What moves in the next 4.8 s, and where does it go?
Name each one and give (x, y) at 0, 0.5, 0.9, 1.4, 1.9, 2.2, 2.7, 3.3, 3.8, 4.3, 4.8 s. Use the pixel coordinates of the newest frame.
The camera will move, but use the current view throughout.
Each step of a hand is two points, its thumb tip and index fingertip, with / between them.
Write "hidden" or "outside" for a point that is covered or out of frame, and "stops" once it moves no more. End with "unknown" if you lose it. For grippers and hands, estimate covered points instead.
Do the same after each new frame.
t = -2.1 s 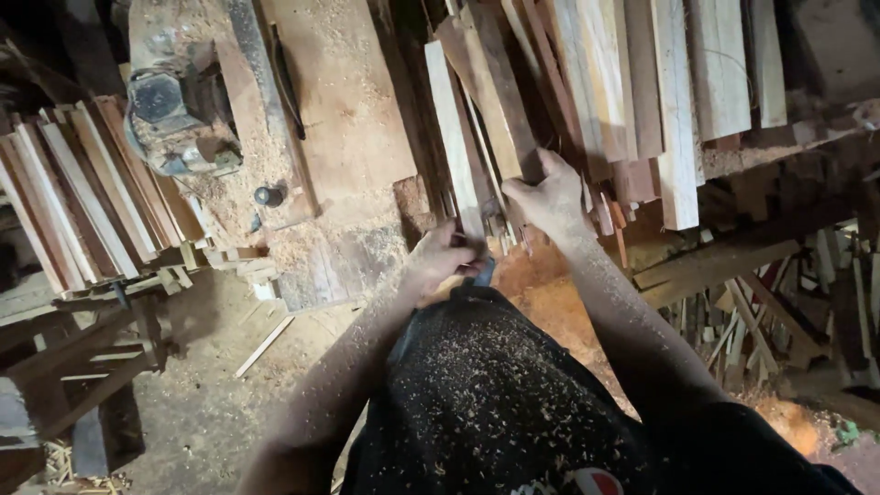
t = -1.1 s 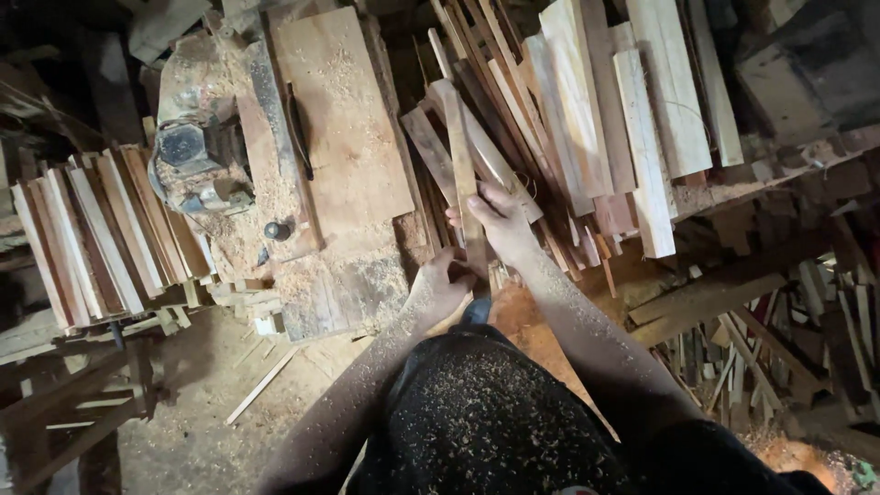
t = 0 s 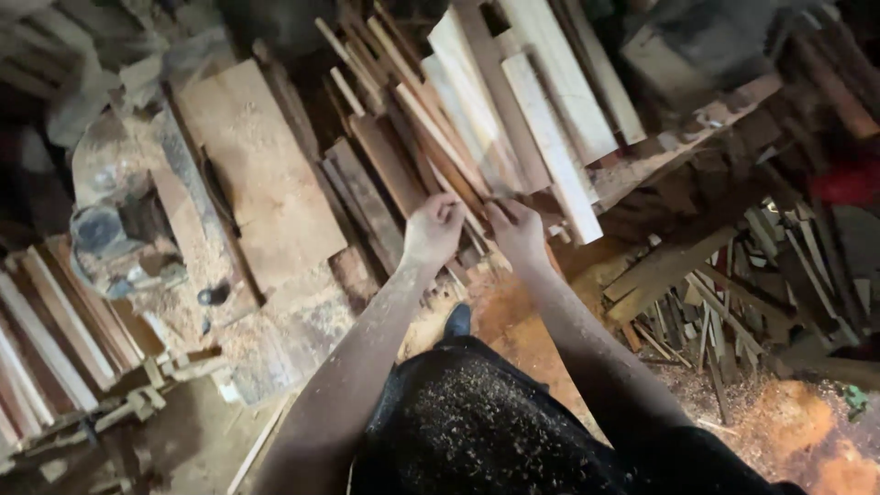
reddish-brown wooden board: (500, 99) (500, 100) (438, 173) (368, 205) (325, 233) (275, 277) (215, 342) (225, 339) (221, 339) (227, 322) (237, 295)
left hand: (462, 207)/(457, 201) (504, 168)/(497, 163) (419, 212)/(459, 230) (391, 251)/(389, 234) (368, 273)/(353, 249) (332, 304)/(336, 280) (301, 358)/(311, 352) (311, 375)/(291, 352) (316, 406)/(267, 347) (318, 383)/(277, 332) (325, 355)/(283, 304)
right hand: (492, 205)/(494, 205) (517, 203)/(519, 206) (445, 186)/(444, 190) (392, 217)/(398, 200) (365, 223)/(373, 211) (304, 248)/(347, 224) (272, 301)/(303, 271) (287, 286)/(295, 274) (286, 280)/(295, 267) (281, 275)/(293, 261) (286, 254)/(297, 242)

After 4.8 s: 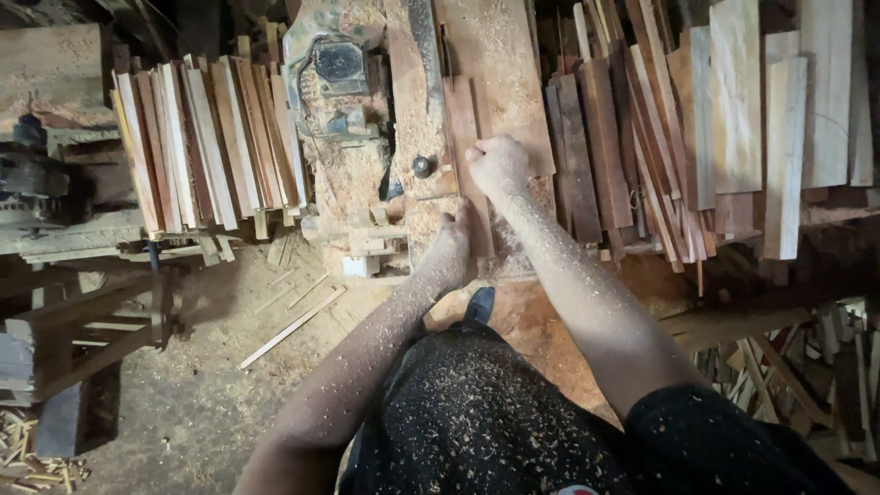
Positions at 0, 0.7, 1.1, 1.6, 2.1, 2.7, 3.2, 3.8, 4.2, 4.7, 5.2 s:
reddish-brown wooden board: (467, 165) (465, 139) (463, 125) (462, 105) (459, 103) (484, 209) (473, 199) (470, 190) (469, 184) (465, 153) (459, 125)
left hand: (485, 259)/(465, 197) (466, 239)/(459, 180) (463, 216)/(457, 164) (461, 189)/(455, 143) (463, 181)/(453, 142) (459, 222)/(468, 235) (481, 265)/(463, 232) (483, 291)/(464, 225) (476, 279)/(464, 215) (475, 250)/(460, 183) (469, 216)/(455, 156)
right hand: (465, 154)/(474, 148) (473, 168)/(477, 158) (471, 154)/(477, 146) (468, 134)/(473, 128) (465, 130)/(469, 123) (506, 199)/(499, 190) (475, 182)/(483, 175) (465, 177)/(475, 168) (470, 164)/(476, 156) (462, 137)/(471, 131) (458, 143)/(472, 131)

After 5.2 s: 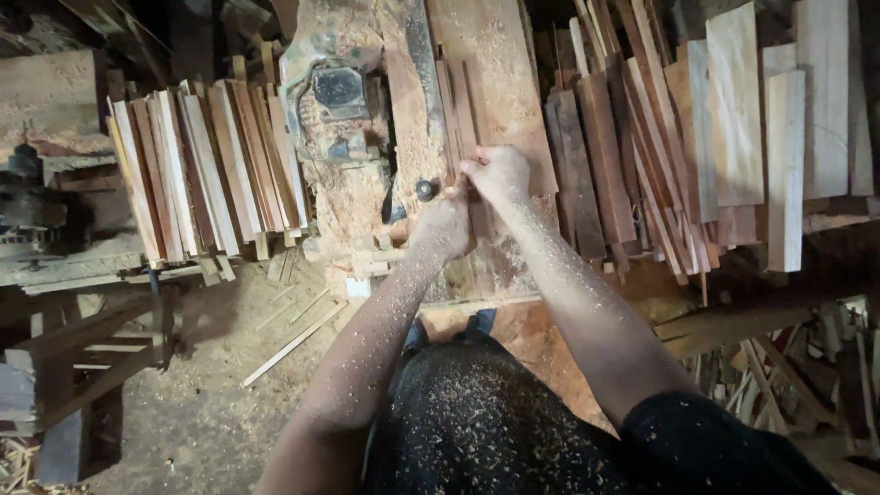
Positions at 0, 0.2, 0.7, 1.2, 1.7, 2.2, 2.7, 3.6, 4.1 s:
reddish-brown wooden board: (462, 146) (462, 130) (482, 205) (529, 176) (476, 221) (473, 220) (468, 211) (463, 163) (461, 147)
thin reddish wooden strip: hidden hidden hidden (547, 157) (525, 149) stops
left hand: (474, 237)/(458, 177) (467, 222)/(459, 181) (498, 272)/(483, 247) (534, 225)/(518, 213) (472, 266)/(459, 250) (475, 268)/(465, 255) (496, 321)/(468, 254) (475, 270)/(466, 213) (471, 245)/(463, 197)
right hand: (461, 164)/(474, 151) (455, 151)/(468, 140) (487, 229)/(503, 213) (541, 191)/(551, 177) (484, 204)/(493, 198) (467, 195)/(472, 189) (466, 187)/(469, 181) (460, 150)/(466, 146) (466, 186)/(470, 181)

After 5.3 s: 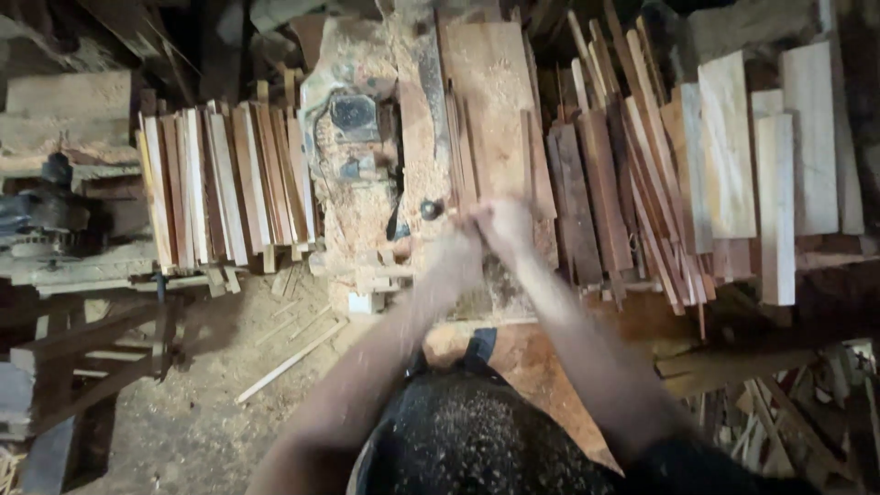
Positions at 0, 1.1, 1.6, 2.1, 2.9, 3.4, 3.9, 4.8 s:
reddish-brown wooden board: (463, 172) (472, 248) (469, 236) (465, 209) (459, 158) (472, 252) (490, 235) (477, 257)
thin reddish wooden strip: hidden hidden hidden hidden hidden (486, 253) (536, 198) (528, 192)
left hand: (482, 257)/(473, 226) (517, 352)/(479, 305) (481, 335)/(468, 276) (475, 306)/(466, 250) (474, 245)/(462, 197) (498, 314)/(481, 294) (501, 290)/(492, 267) (477, 259)/(483, 268)
right hand: (462, 207)/(466, 212) (466, 230)/(477, 224) (465, 218)/(474, 212) (458, 197)/(468, 191) (462, 184)/(471, 180) (478, 278)/(484, 272) (502, 246)/(525, 259) (476, 262)/(475, 288)

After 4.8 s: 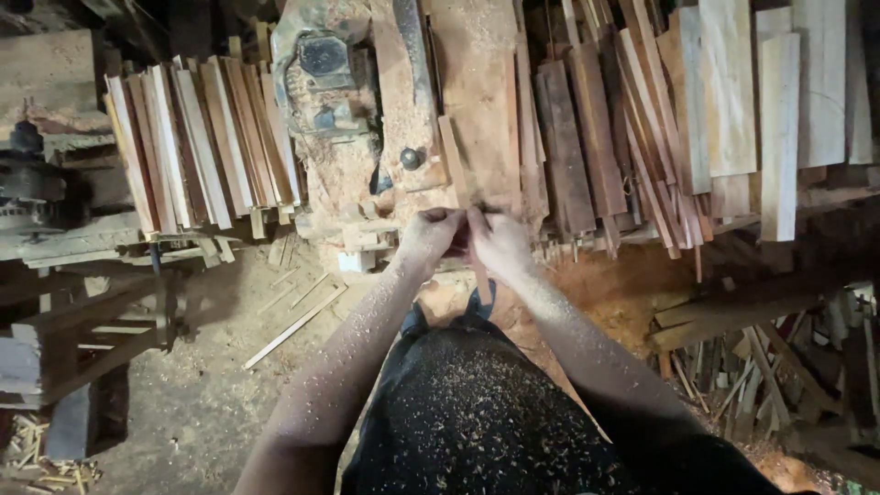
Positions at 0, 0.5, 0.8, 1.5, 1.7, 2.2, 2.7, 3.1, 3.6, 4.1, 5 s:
reddish-brown wooden board: (463, 203) (455, 191) (453, 182) (450, 148) (448, 143) (446, 123) (444, 108) (443, 96) (451, 153) (441, 180) (455, 182)
left hand: (464, 206)/(471, 216) (477, 232)/(454, 223) (489, 288)/(454, 217) (477, 257)/(456, 195) (476, 248)/(457, 197) (464, 218)/(457, 186) (460, 191)/(451, 164) (454, 179)/(449, 153) (489, 236)/(455, 204) (458, 194)/(460, 200) (467, 285)/(463, 247)
right hand: (461, 207)/(463, 236) (443, 168)/(451, 163) (441, 158)/(450, 152) (441, 132)/(449, 131) (454, 158)/(457, 161) (457, 153)/(458, 151) (449, 141)/(450, 139) (448, 129)/(448, 128) (465, 190)/(460, 195) (464, 178)/(465, 172) (442, 178)/(448, 176)

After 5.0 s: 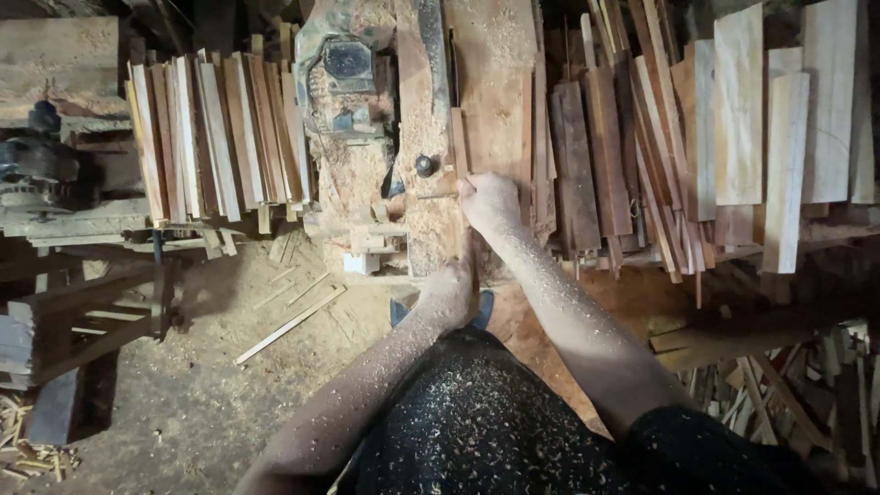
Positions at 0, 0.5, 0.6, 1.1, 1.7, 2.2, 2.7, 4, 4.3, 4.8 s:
reddish-brown wooden board: (465, 193) (463, 185) (462, 181) (462, 163) (457, 140) (458, 127) (456, 116) (471, 200) (490, 186) (505, 167)
left hand: (469, 296)/(468, 257) (468, 283)/(466, 269) (464, 278)/(465, 265) (471, 256)/(465, 237) (464, 220)/(462, 200) (468, 205)/(460, 169) (467, 194)/(464, 171) (486, 268)/(480, 243) (503, 246)/(490, 229) (518, 226)/(502, 219)
right hand: (452, 189)/(458, 187) (454, 175)/(462, 173) (454, 171)/(464, 168) (456, 179)/(461, 174) (469, 185)/(467, 180) (466, 170)/(465, 167) (467, 160)/(463, 157) (515, 199)/(542, 192) (522, 205)/(531, 202) (519, 238)/(519, 233)

